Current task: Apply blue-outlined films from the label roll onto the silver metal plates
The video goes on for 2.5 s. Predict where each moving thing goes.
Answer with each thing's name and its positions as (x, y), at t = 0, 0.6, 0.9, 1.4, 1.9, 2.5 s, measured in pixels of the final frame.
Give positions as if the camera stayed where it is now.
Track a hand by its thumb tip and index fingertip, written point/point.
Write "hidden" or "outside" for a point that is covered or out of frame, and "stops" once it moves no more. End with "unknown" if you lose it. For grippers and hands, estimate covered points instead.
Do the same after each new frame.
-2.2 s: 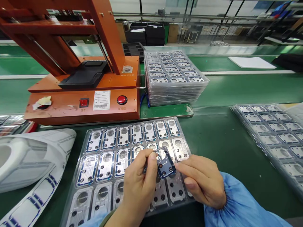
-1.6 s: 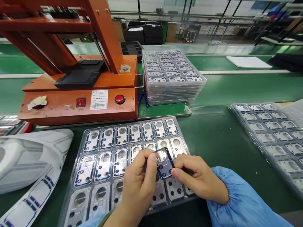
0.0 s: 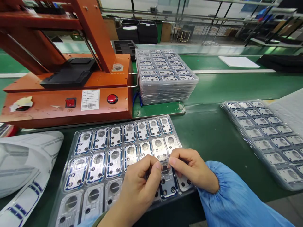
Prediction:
left hand: (159, 163)/(161, 176) (158, 162)/(160, 175) (160, 162)/(163, 172) (161, 164)/(165, 172) (160, 161)/(161, 170) (154, 156)/(154, 169)
right hand: (168, 160)/(171, 170) (169, 161)/(173, 170) (171, 166)/(171, 172) (169, 159)/(169, 172) (167, 164)/(172, 174) (167, 167)/(176, 178)

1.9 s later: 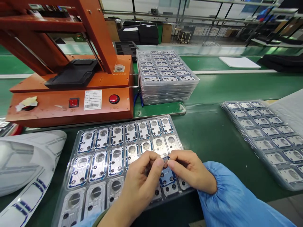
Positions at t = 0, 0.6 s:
left hand: (161, 160)/(162, 169) (155, 155)/(155, 168)

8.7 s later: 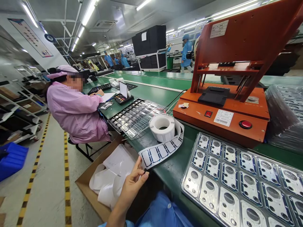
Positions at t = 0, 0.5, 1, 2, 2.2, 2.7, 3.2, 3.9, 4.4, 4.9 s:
blue-outlined film: (147, 158) (148, 163) (202, 172) (267, 210) (288, 213) outside outside outside outside outside
left hand: (146, 173)/(144, 177) (149, 172)/(151, 176) (200, 172)/(205, 173) (262, 204)/(269, 204) (272, 209)/(271, 195) outside outside outside outside outside

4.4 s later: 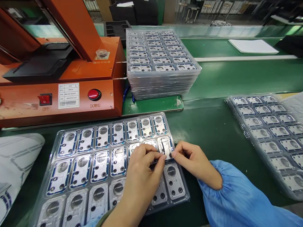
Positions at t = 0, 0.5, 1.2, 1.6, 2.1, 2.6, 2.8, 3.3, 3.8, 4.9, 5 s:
silver metal plate: (165, 147) (165, 147) (165, 147) (165, 147) (168, 146) (169, 145) (167, 147) (166, 149) (165, 151) (163, 163) (163, 163)
blue-outlined film: (167, 149) (167, 149) (167, 149) (167, 150) (169, 149) (171, 150) (169, 151) (167, 153) (166, 154) (164, 166) (163, 166)
left hand: (162, 156)/(164, 158) (162, 155)/(164, 157) (160, 157)/(162, 156) (160, 157)/(161, 156) (159, 158)/(163, 156) (160, 159)/(157, 140) (165, 160)/(160, 144) (161, 159)/(161, 148) (162, 160)/(163, 156) (156, 161)/(164, 156) (156, 160)/(165, 157)
right hand: (173, 154)/(178, 159) (172, 153)/(178, 159) (174, 154)/(176, 161) (173, 157)/(177, 162) (175, 153)/(178, 157) (180, 159)/(183, 162) (176, 160)/(180, 166) (174, 163)/(175, 167) (175, 165)/(176, 171) (171, 176)/(173, 181) (170, 177)/(174, 181)

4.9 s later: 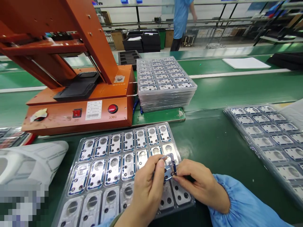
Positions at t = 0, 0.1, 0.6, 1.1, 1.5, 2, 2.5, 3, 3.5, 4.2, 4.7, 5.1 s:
silver metal plate: (169, 166) (168, 167) (167, 167) (167, 167) (169, 167) (176, 179) (179, 185) (181, 188) (177, 182) (176, 187) (172, 173) (171, 168)
blue-outlined film: (169, 167) (169, 168) (168, 168) (167, 167) (169, 167) (177, 179) (179, 185) (181, 188) (178, 182) (176, 187) (172, 173) (171, 168)
left hand: (162, 161)/(169, 159) (163, 161)/(170, 159) (161, 159)/(166, 157) (161, 158)/(163, 156) (164, 159)/(167, 157) (173, 166)/(177, 172) (177, 170)/(178, 181) (180, 175)/(178, 187) (174, 170)/(178, 178) (174, 172)/(173, 185) (168, 161)/(168, 172) (165, 159)/(167, 169)
right hand: (176, 178)/(178, 182) (175, 179)/(178, 182) (182, 183)/(176, 180) (185, 174)/(178, 170) (178, 172)/(183, 181) (181, 165)/(184, 174) (180, 166)/(186, 175) (178, 168)/(185, 177) (183, 167)/(184, 177) (180, 176)/(187, 186) (178, 184)/(191, 190) (179, 182)/(188, 186)

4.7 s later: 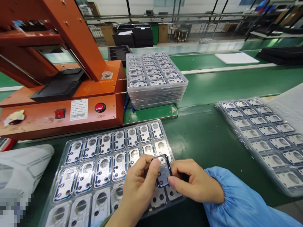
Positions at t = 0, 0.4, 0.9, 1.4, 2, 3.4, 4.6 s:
silver metal plate: (163, 171) (162, 166) (164, 153) (161, 153) (163, 154) (169, 172) (117, 213)
blue-outlined film: (163, 171) (162, 166) (164, 153) (161, 153) (163, 154) (169, 172) (117, 213)
left hand: (158, 160)/(159, 170) (155, 157)/(158, 167) (148, 153)/(148, 151) (149, 156)/(152, 156) (133, 198)/(138, 188) (142, 195)/(146, 186) (105, 226)/(115, 225)
right hand: (169, 182)/(182, 186) (170, 180)/(179, 183) (170, 165)/(177, 171) (169, 157)/(166, 156) (169, 148)/(168, 149) (166, 164)/(170, 165) (109, 197)/(118, 198)

